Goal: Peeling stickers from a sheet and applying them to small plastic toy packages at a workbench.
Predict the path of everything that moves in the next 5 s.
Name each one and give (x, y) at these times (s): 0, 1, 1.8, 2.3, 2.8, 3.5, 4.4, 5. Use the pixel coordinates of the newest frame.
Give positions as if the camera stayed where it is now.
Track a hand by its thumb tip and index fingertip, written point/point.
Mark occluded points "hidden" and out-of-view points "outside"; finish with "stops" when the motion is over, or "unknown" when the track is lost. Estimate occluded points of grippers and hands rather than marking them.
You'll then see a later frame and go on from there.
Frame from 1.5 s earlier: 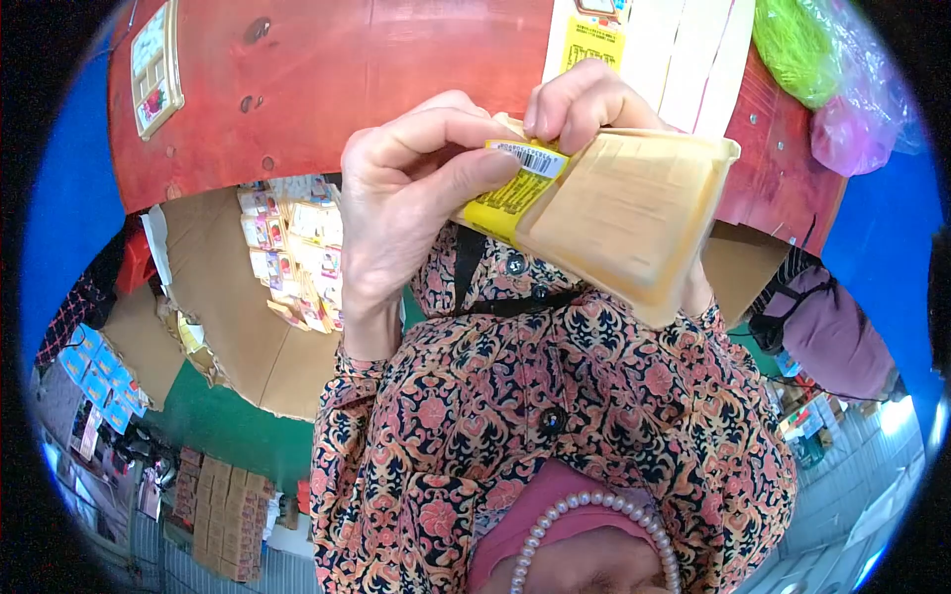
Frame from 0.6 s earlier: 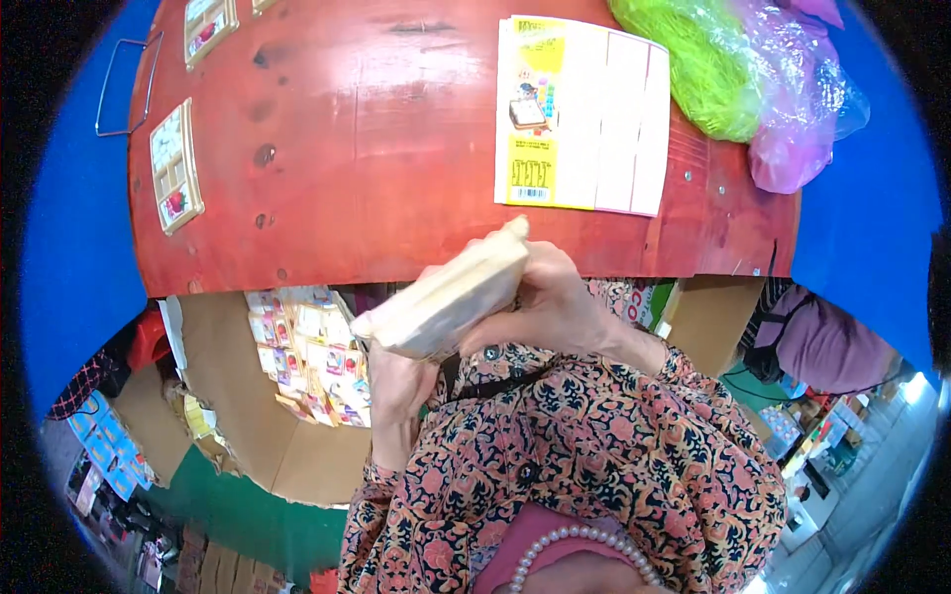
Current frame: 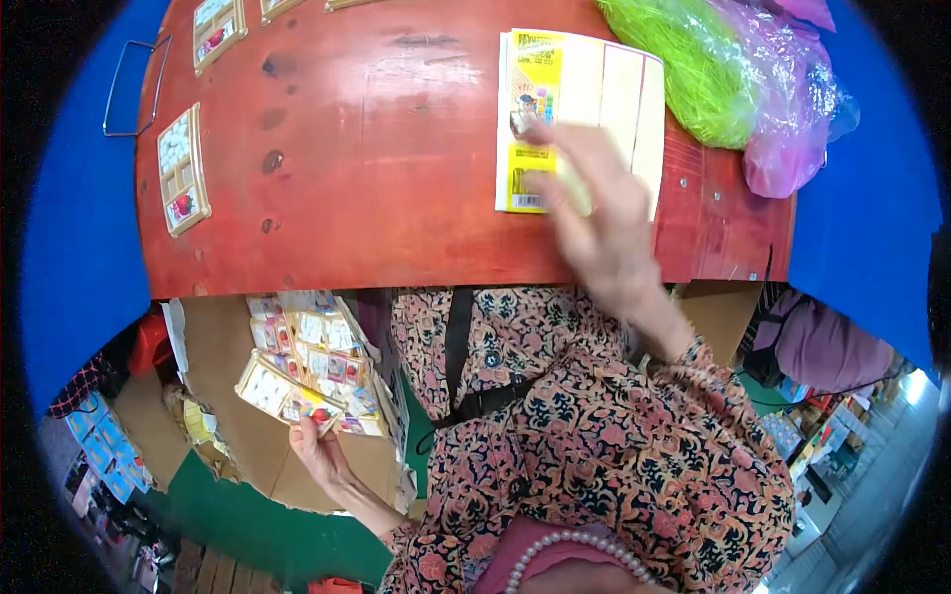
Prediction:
stack of sticker sheets: (581, 119) (588, 144) (591, 134) (585, 134) (583, 135) (563, 138) (537, 190) (506, 193)
long yellow sticker: (533, 116) (527, 123) (527, 116) (524, 117) (524, 120) (507, 109) (468, 182) (464, 169)
left hand: (307, 417)/(301, 400) (497, 225)/(507, 213) (499, 188)/(523, 189) (499, 190)/(524, 187) (498, 184)/(524, 186) (469, 178)/(486, 179) (494, 285)/(510, 292) (470, 272)/(489, 283)
right hand: (529, 187)/(532, 133) (548, 214)/(542, 187) (538, 198)/(533, 178) (537, 194)/(532, 179) (535, 190)/(536, 181) (555, 163)/(558, 145) (530, 269)/(510, 241) (536, 137)/(537, 89)

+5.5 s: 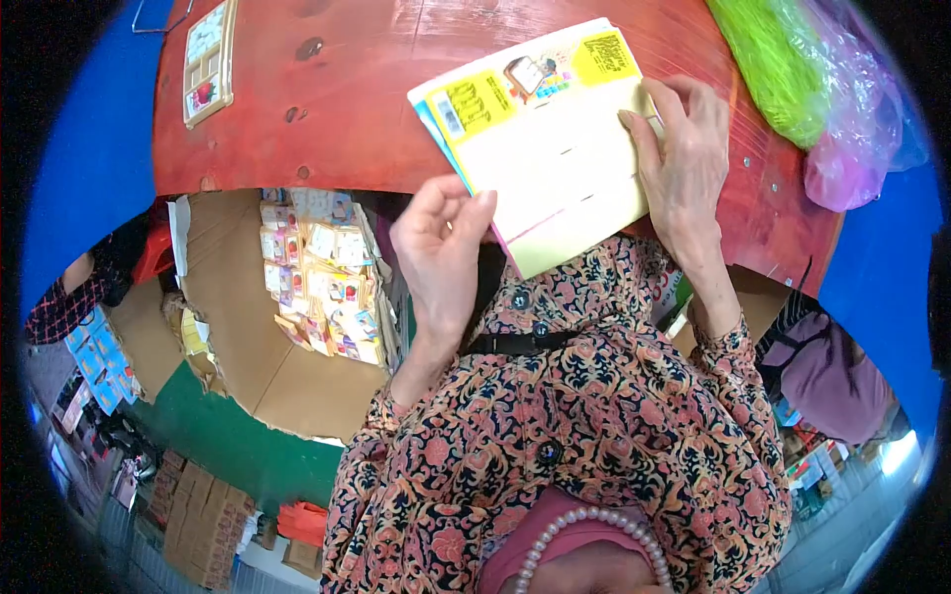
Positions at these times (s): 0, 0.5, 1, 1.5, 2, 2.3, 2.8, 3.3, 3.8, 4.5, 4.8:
stack of sticker sheets: (542, 146) (577, 102) (599, 100) (615, 115) (622, 118) (628, 121) (628, 135) (620, 137) (626, 138) (637, 66) (637, 66)
long yellow sticker: (535, 79) (573, 24) (603, 19) (637, 33) (647, 42) (652, 46) (650, 63) (644, 62) (643, 62) (840, 170) (823, 168)
left hand: (489, 193)/(485, 180) (491, 103)/(490, 73) (519, 69)/(527, 59) (533, 89)/(537, 77) (532, 102)/(540, 87) (539, 103)/(546, 90) (541, 113)/(547, 100) (540, 118)/(544, 103) (544, 118)/(546, 109) outside (233, 75)/(218, 62)
right hand: (634, 112)/(647, 81) (515, 82)/(507, 37) (529, 50)/(527, 5) (559, 76)/(562, 58) (566, 85)/(562, 65) (573, 83)/(567, 65) (572, 96)/(576, 79) (568, 101)/(569, 87) (593, 65)/(595, 65) (898, 219)/(898, 187) (892, 214)/(892, 160)

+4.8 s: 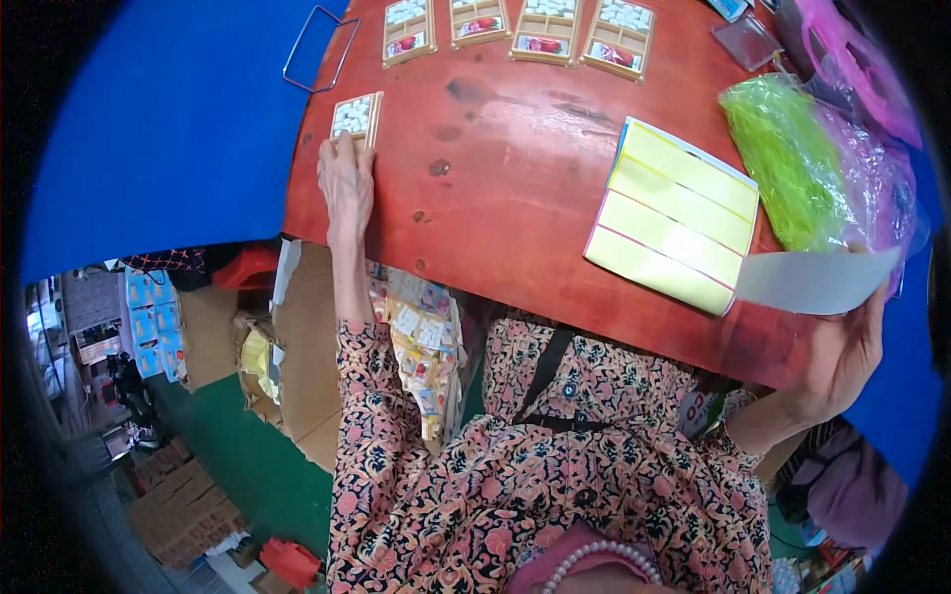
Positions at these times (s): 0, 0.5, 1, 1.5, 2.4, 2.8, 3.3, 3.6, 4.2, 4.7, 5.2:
beige plastic toy package: (354, 134) (502, 198) (510, 206) (510, 206) (510, 206) (510, 206) (477, 267) (473, 273) (513, 254) (624, 392) (635, 399)
long yellow sticker: (817, 281) (675, 258) (485, 252) (484, 246) (503, 214) (503, 216) (477, 283) (477, 289) (508, 293) (573, 346) (594, 367)
left hand: (370, 157)/(358, 140) (508, 231)/(473, 193) (504, 274)/(482, 236) (432, 242)/(442, 224) (468, 196)/(465, 196) (470, 201)/(462, 209) (447, 279)/(442, 274) (448, 300)/(442, 281) (472, 305)/(452, 273) (551, 379)/(562, 346) (579, 346)/(575, 340)
right hand: (881, 303)/(879, 253) (768, 221)/(730, 161) (518, 272)/(499, 258) (548, 281)/(548, 249) (549, 217)/(568, 218) (547, 215)/(566, 217) (519, 270)/(541, 270) (518, 274)/(539, 268) (540, 289)/(537, 276) (619, 349)/(613, 333) (635, 377)/(617, 355)

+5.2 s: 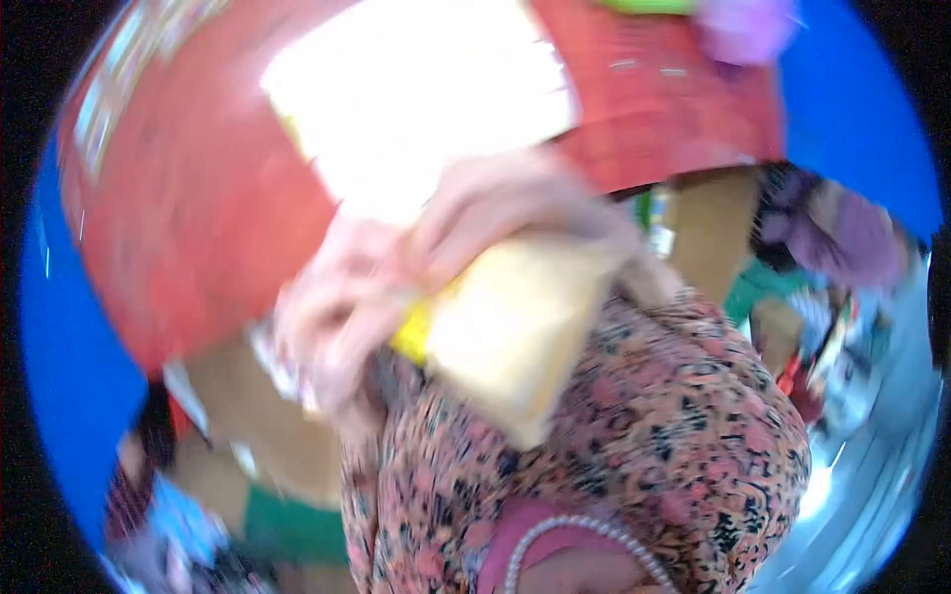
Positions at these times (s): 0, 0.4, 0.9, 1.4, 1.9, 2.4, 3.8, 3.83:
beige plastic toy package: (498, 319) (483, 297) (474, 279) (513, 247) (510, 247) (509, 283) stops
long yellow sticker: (419, 324) (432, 299) (412, 296) (446, 249) (455, 250) (450, 282) (449, 273) (451, 273)
left hand: (388, 312)/(383, 305) (414, 285)/(427, 260) (393, 280)/(405, 247) (423, 265)/(431, 226) (438, 267)/(445, 231) (440, 265)/(431, 235) (436, 257)/(417, 250) (437, 256)/(418, 250)
right hand: (472, 304)/(433, 292) (509, 305)/(478, 281) (458, 285)/(454, 260) (488, 240)/(485, 223) (479, 245)/(479, 230) (477, 273)/(480, 253) (461, 260)/(487, 243) (462, 262)/(489, 244)

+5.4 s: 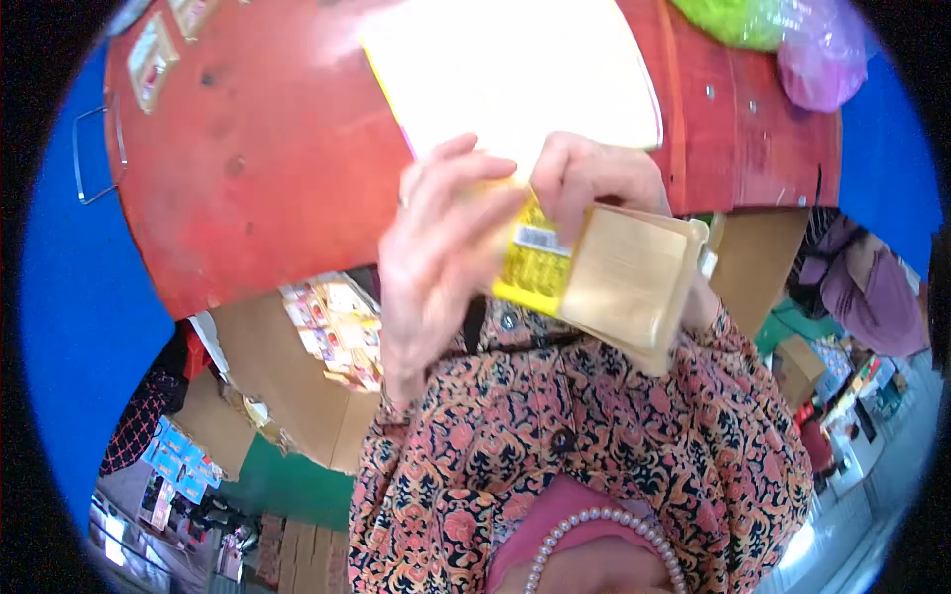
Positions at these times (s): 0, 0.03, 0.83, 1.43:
beige plastic toy package: (591, 275) (595, 267) (305, 357) (311, 310)
stack of sticker sheets: (513, 82) (513, 82) (513, 82) (511, 115)
long yellow sticker: (535, 255) (541, 253) (309, 362) hidden
left hand: (524, 243)/(513, 191) (533, 282)/(518, 198) (320, 374)/(315, 355) (301, 327)/(298, 318)
right hand: (557, 252)/(570, 239) (567, 248)/(576, 237) (550, 199)/(527, 130) (554, 237)/(535, 159)

